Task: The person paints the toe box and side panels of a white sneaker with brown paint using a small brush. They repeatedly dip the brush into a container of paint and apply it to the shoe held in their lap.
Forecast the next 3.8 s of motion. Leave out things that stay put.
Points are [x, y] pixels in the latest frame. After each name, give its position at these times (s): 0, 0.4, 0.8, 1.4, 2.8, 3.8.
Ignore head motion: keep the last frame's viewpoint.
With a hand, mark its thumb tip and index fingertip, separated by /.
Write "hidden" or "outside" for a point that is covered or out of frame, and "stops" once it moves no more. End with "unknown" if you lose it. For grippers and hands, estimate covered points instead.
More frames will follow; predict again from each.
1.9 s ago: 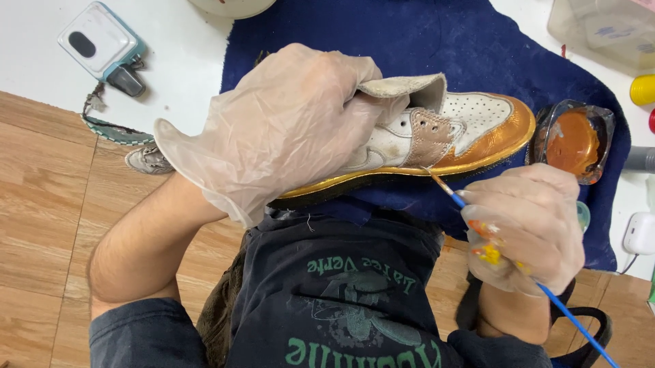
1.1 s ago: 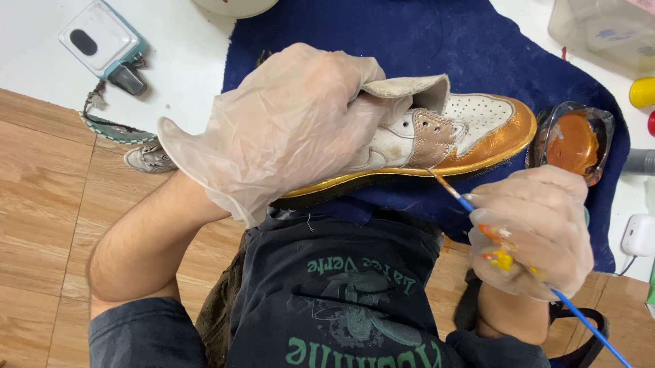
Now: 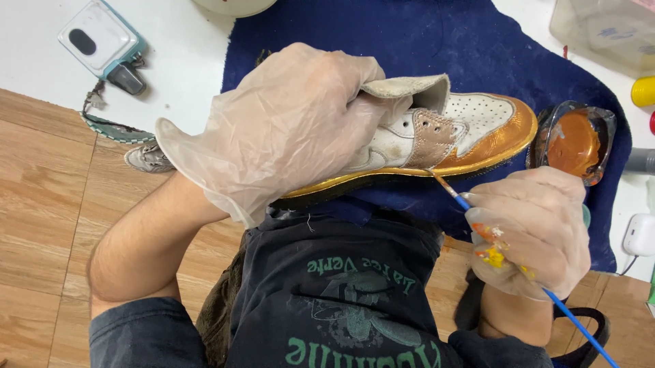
small blue paintbrush: [523, 268] [520, 269] [510, 270] [509, 266] [540, 270] outside
left hand: [368, 97]/[357, 126] [379, 97]/[355, 128] [374, 97]/[357, 126] [374, 96]/[359, 127] [359, 111]/[345, 131] [415, 149]/[346, 137]
right hand: [489, 224]/[489, 230] [487, 234]/[477, 232] [468, 230]/[465, 228] [477, 225]/[469, 228] [499, 229]/[495, 227] outside/[636, 197]

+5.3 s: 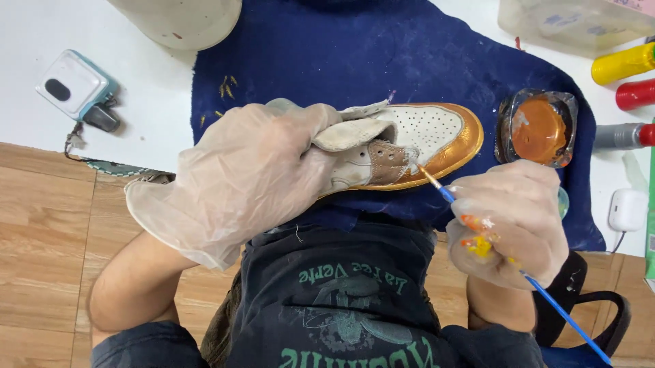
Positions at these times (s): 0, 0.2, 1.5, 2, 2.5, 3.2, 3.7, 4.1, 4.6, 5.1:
small blue paintbrush: [516, 265] [500, 256] [494, 265] [492, 266] [491, 267] [493, 270] [494, 273] [497, 271] [612, 168] [596, 159]
left hand: [367, 167]/[329, 137] [365, 165]/[327, 139] [338, 148]/[316, 143] [349, 153]/[315, 144] [360, 159]/[314, 146] [336, 149]/[309, 147] [346, 146]/[314, 144] [347, 152]/[311, 149] [355, 148]/[339, 129] [338, 135]/[344, 124]
right hand: [470, 230]/[471, 216] [460, 219]/[468, 213] [457, 223]/[461, 215] [455, 227]/[461, 219] [455, 222]/[458, 221] [461, 226]/[462, 225] [456, 223]/[459, 221] [456, 237]/[456, 223] [585, 145]/[579, 145] [565, 138]/[556, 135]

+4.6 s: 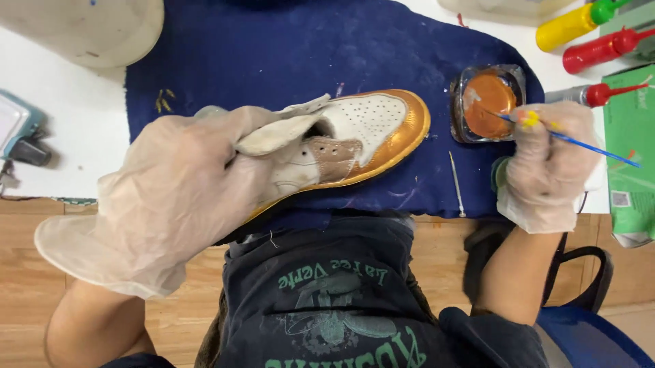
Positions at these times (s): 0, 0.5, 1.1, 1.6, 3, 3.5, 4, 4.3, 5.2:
small blue paintbrush: [558, 135] [542, 128] [474, 264] [452, 252] [425, 261] [430, 260] [577, 144] [555, 123] [433, 263]
left hand: [297, 150]/[279, 133] [277, 139]/[285, 127] [309, 165]/[262, 156] [301, 162]/[262, 150] [302, 160]/[251, 156] [278, 152]/[251, 157] [314, 173]/[268, 147] [289, 144]/[289, 122] [299, 159]/[251, 157]
right hand: [530, 116]/[526, 117] [510, 111]/[503, 109] [455, 223]/[450, 243] [411, 216]/[412, 206] [392, 231]/[396, 223] [400, 226]/[402, 223] [553, 130]/[538, 130] [523, 101]/[519, 103] [399, 229]/[412, 239]

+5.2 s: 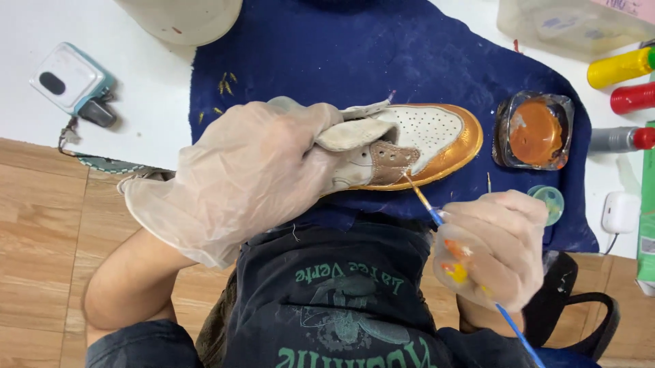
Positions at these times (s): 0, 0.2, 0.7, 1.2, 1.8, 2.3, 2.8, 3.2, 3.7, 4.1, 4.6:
small blue paintbrush: [478, 276] [475, 271] [480, 272] [487, 274] [482, 274] [487, 275] [504, 273] [504, 274] [504, 271] stops
left hand: [360, 155]/[312, 146] [372, 168]/[315, 146] [324, 149]/[312, 147] [336, 149]/[312, 147] [357, 157]/[310, 148] [334, 149]/[310, 149] [322, 148]/[310, 147] [328, 147]/[310, 148] [322, 148]/[311, 147] [326, 150]/[309, 148] [327, 149]/[309, 148]
right hand: [446, 238]/[459, 249] [445, 232]/[458, 237] [450, 229]/[460, 239] [459, 251]/[457, 229] [451, 225]/[443, 222] [436, 233]/[439, 230] [450, 246]/[444, 219] [451, 233]/[446, 216] [443, 226]/[440, 217] [449, 234]/[442, 213] [446, 218]/[439, 216]

